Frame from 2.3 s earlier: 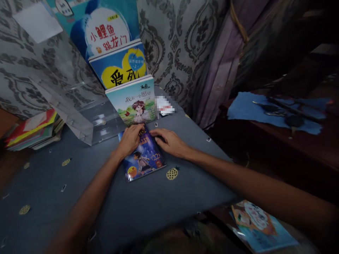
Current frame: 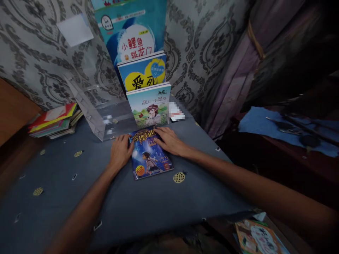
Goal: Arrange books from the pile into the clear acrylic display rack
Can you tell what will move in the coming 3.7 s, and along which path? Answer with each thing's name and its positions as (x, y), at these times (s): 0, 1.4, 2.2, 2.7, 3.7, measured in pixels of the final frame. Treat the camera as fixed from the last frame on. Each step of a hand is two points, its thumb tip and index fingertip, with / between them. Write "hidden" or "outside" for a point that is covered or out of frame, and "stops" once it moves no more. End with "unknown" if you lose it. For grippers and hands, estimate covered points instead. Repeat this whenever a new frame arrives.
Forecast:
left hand: (133, 141)/(133, 137) (136, 141)/(132, 133) (137, 144)/(134, 132) (138, 144)/(137, 132) (138, 157)/(136, 144)
right hand: (154, 139)/(151, 131) (155, 135)/(159, 120) (154, 137)/(153, 132) (155, 136)/(154, 132) (166, 151)/(167, 152)

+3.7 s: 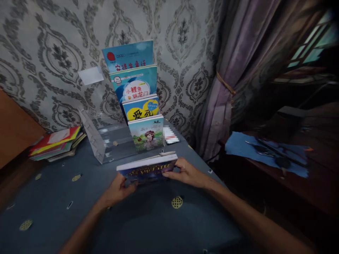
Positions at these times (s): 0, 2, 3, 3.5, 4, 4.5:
dark blue book with gold title: (149, 172) (149, 129) (147, 134) stops
left hand: (137, 180)/(135, 167) (137, 137)/(135, 131) (136, 139)/(127, 122) stops
right hand: (162, 174)/(163, 175) (157, 132)/(157, 129) (159, 135)/(159, 132) (161, 129)/(160, 120) (159, 128)/(156, 126) (159, 129)/(156, 125)

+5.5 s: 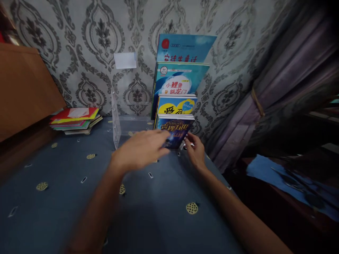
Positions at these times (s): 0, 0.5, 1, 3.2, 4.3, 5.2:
right hand: (185, 139)/(185, 133) (183, 143)/(183, 136) (182, 142)/(182, 134) (160, 169)/(152, 169) stops

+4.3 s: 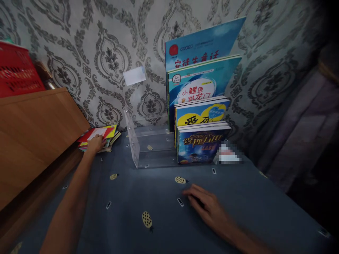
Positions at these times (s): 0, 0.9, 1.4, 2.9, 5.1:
thin red book with pink and white panel: (97, 133) (96, 138) (94, 140) (93, 155) hidden
left hand: (105, 141)/(102, 139) (102, 145)/(102, 142) (100, 146)/(102, 143) (98, 169)/(100, 161) unknown

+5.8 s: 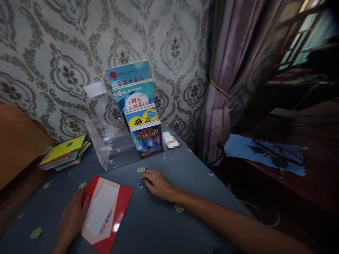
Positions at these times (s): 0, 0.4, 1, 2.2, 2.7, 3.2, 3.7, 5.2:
thin red book with pink and white panel: (104, 211) (128, 214) (152, 205) (161, 193) (161, 194) (161, 193) (159, 195) (162, 193)
left hand: (87, 196)/(84, 190) (108, 195)/(107, 184) (127, 177)/(130, 175) (132, 193)/(129, 195) (130, 198)/(129, 195) (141, 191)/(141, 190) (146, 188)/(149, 181) (140, 184)/(139, 182)
right hand: (146, 181)/(140, 182) (145, 179)/(140, 179) (155, 180)/(149, 181) (178, 211)/(164, 198) (177, 205)/(164, 196) (176, 199)/(165, 196) (150, 195)/(143, 187) (166, 163)/(168, 170)

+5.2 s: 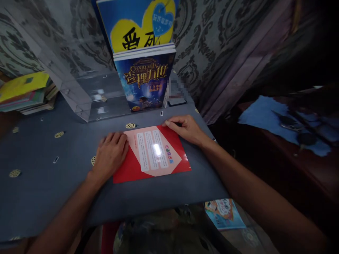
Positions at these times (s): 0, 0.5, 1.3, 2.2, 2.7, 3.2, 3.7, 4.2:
thin red book with pink and white panel: (151, 152) (151, 151) (150, 146) (149, 147) (146, 140) (146, 130) stops
left hand: (128, 142)/(127, 139) (155, 178)/(159, 155) (159, 158)/(163, 146) (176, 167)/(183, 156) (174, 160)/(178, 151) (171, 148)/(175, 142) (149, 135)/(153, 127) (118, 126)/(123, 120)
right hand: (164, 122)/(164, 129) (164, 122)/(165, 130) (163, 120)/(163, 129) (161, 129)/(156, 131) (162, 126)/(155, 128) (164, 122)/(158, 126) (163, 125)/(157, 124) (140, 148)/(132, 147)

